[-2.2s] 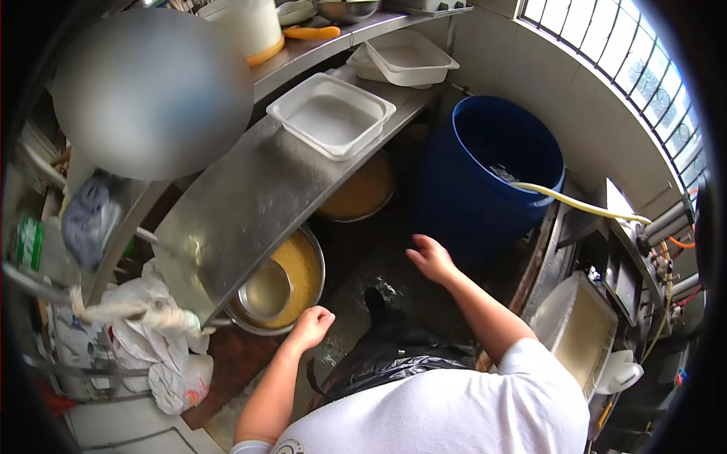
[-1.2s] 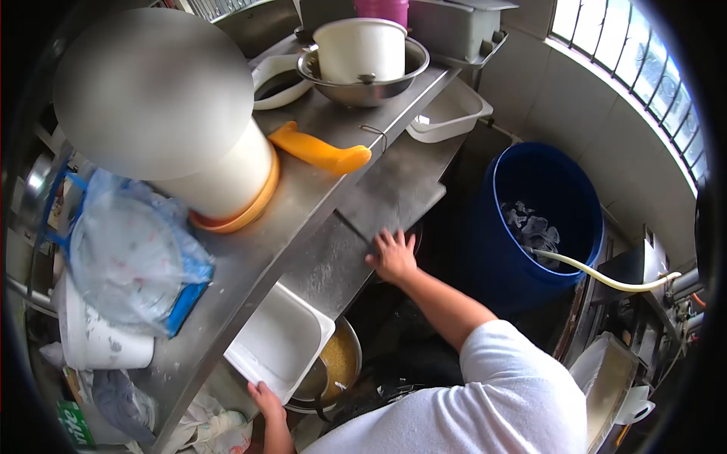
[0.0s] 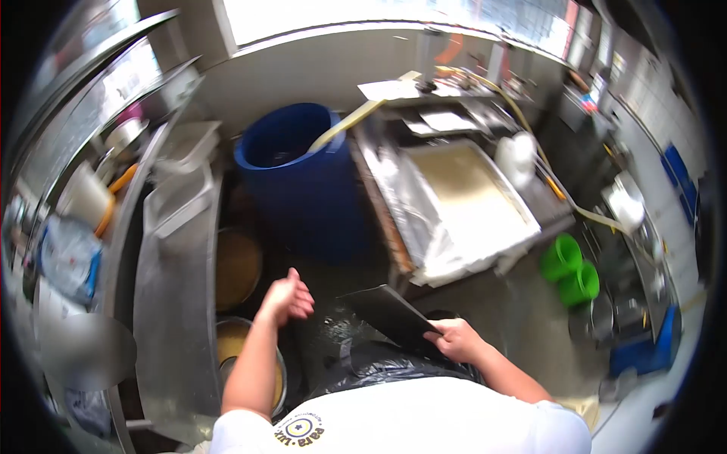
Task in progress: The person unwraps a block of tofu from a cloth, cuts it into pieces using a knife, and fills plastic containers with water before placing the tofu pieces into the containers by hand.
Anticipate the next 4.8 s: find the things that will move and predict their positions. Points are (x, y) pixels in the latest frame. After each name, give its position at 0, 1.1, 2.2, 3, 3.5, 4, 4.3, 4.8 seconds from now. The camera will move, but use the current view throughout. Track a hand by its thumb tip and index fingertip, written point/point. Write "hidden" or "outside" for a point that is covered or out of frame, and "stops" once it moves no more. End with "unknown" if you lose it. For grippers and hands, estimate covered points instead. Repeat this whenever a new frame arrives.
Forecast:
flat metal sheet: (392, 318) (496, 208) (478, 199) (465, 253) (310, 342) (221, 317) (184, 295) (173, 282)
tofu mold lined with white cloth: (466, 210) (466, 210) (458, 219) (428, 262) (309, 328) (242, 326) (210, 313) (194, 294)
left hand: (293, 269)/(305, 290) (458, 222)/(458, 226) (438, 203)/(425, 207) (430, 300)/(426, 312) (301, 390)/(298, 395) (230, 370)/(230, 379) (218, 352)/(207, 366) (184, 327)/(177, 340)
right hand: (428, 336)/(418, 324) (523, 209)/(522, 203) (505, 196)/(508, 195) (495, 240)/(496, 237) (345, 284)/(346, 277) (245, 273)/(245, 268) (232, 267)/(222, 251) (195, 246)/(196, 247)

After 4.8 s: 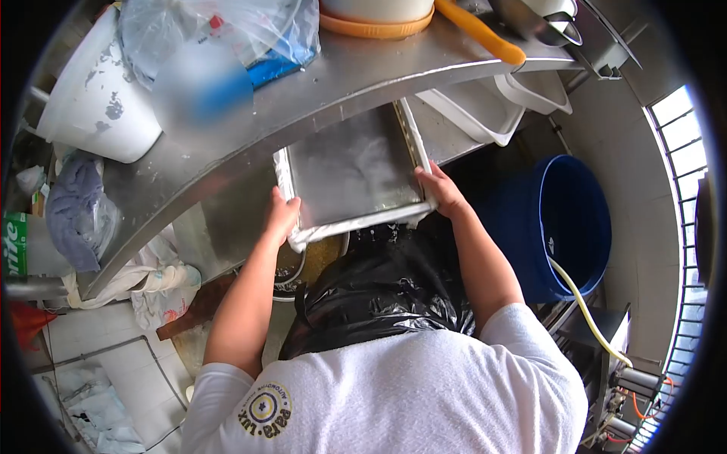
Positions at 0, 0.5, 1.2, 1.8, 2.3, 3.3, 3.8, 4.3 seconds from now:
flat metal sheet: (350, 162) (353, 179) hidden hidden hidden hidden hidden hidden
tofu mold lined with white cloth: (351, 165) (348, 181) (195, 254) (210, 272) (205, 271) (369, 175) (380, 181) (423, 212)
large block of tofu: hidden hidden hidden hidden (233, 268) (246, 255) (248, 243) (248, 243)
left hand: (298, 197)/(277, 186) (323, 239)/(310, 233) (173, 225)/(206, 190) (228, 276)/(246, 258) (218, 296)/(235, 283) (204, 287)/(212, 284) (296, 148)/(318, 152) (352, 146)/(353, 164)
right hand: (417, 171)/(415, 161) (425, 189)/(423, 180) (258, 251)/(230, 227) (274, 284)/(241, 289) (278, 290)/(260, 253) (463, 134)/(453, 126) (468, 146)/(464, 136) (497, 296)/(503, 276)

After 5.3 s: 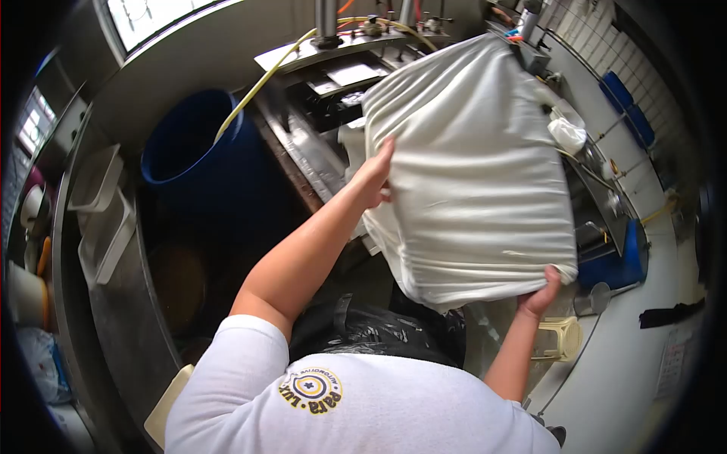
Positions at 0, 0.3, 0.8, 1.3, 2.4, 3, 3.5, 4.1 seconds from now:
tofu mold lined with white cloth: (468, 176) (428, 200) (378, 177) (367, 169) (371, 137) (371, 137) (371, 137) hidden
large block of tofu: (168, 409) (168, 409) (168, 409) (168, 409) (168, 409) (168, 409) (168, 409) (185, 424)
left hand: (392, 134)/(401, 158) (370, 167)/(377, 180) (348, 147)/(335, 142) (443, 159)/(442, 158) (328, 322)/(326, 326) (254, 432)/(272, 431) (236, 443)/(252, 437) (246, 448)/(263, 442)
right hand: (550, 269)/(547, 253) (509, 225)/(502, 214) (456, 164)/(460, 171) (464, 167)/(468, 181) (364, 194)/(363, 189) (238, 262)/(243, 255) (171, 249)/(175, 246) (36, 258)/(28, 254)

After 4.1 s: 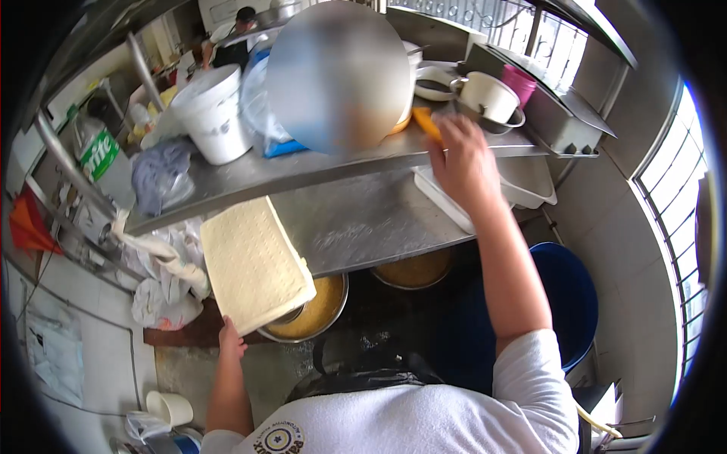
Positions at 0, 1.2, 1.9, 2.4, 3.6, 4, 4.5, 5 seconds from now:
large knife with orange handle: (425, 119) (401, 295) (239, 231) (230, 220) (309, 343) (260, 231) (250, 214) (280, 268)
left hand: (226, 315)/(231, 326) (240, 334)/(243, 332) (148, 223)/(129, 226) (150, 227)/(137, 224) (151, 224)/(136, 230) (151, 225)/(134, 224) (149, 232)/(135, 223) (150, 223)/(132, 223)
right hand: (432, 141)/(437, 119) (384, 328)/(391, 326) (236, 235)/(233, 218) (225, 223)/(223, 211) (329, 380)/(318, 353) (260, 242)/(259, 225) (247, 218)/(242, 204) (281, 281)/(278, 263)

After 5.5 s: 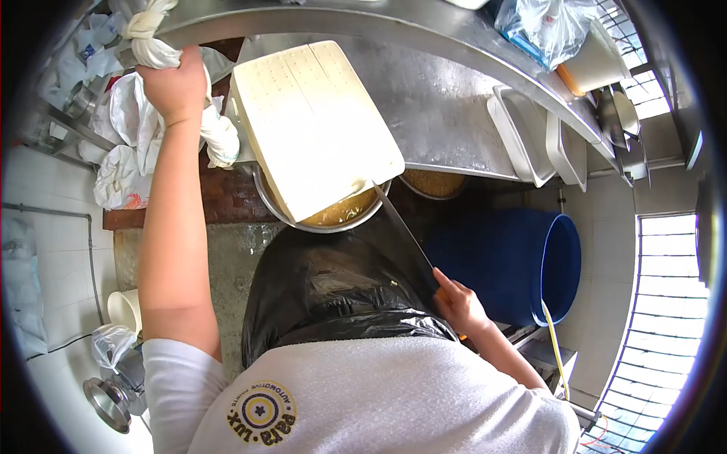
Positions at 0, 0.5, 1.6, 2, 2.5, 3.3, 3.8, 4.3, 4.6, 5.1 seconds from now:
large block of tofu: (317, 127) (317, 127) (317, 127) (317, 127) (316, 129) (369, 118) (390, 126) (387, 120) stops
large knife with orange handle: (418, 252) (277, 89) (282, 130) (335, 240) (415, 270) (491, 212) (469, 158) (416, 101) (417, 110) (414, 115)
left hand: (195, 35)/(153, 47) (197, 43)/(154, 47) (193, 49)/(161, 46) (199, 41)/(159, 52) (278, 202)/(283, 203) (420, 190)/(417, 186) (343, 176)/(329, 168) (335, 165)/(312, 128) stops
right hand: (440, 300)/(439, 270) (285, 99)/(279, 78) (295, 140)/(282, 127) (352, 270)/(345, 239) (423, 323)/(433, 294) (493, 245)/(502, 222) (476, 187)/(480, 163) (412, 86)/(411, 73) (408, 83)/(401, 70) (422, 125)/(413, 104)

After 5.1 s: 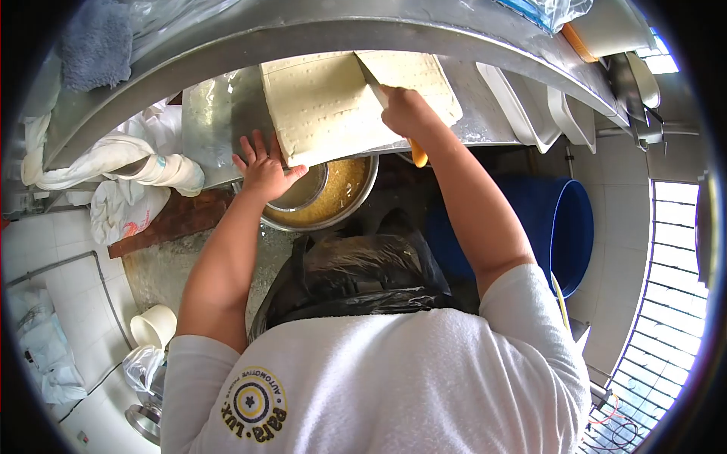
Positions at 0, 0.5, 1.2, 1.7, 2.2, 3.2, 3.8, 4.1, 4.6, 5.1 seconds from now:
large knife with orange handle: (382, 100) (424, 224) (347, 87) (343, 93) (402, 236) (319, 109) (312, 146) (360, 237) (421, 120) (430, 97)
right hand: (393, 112)/(381, 86) (447, 271)/(446, 240) (339, 72)/(333, 52) (349, 104)/(340, 87) (419, 284)/(419, 251) (296, 74)/(289, 56) (324, 177)/(316, 148) (392, 293)/(388, 257) (433, 154)/(434, 123) (409, 60)/(403, 50)

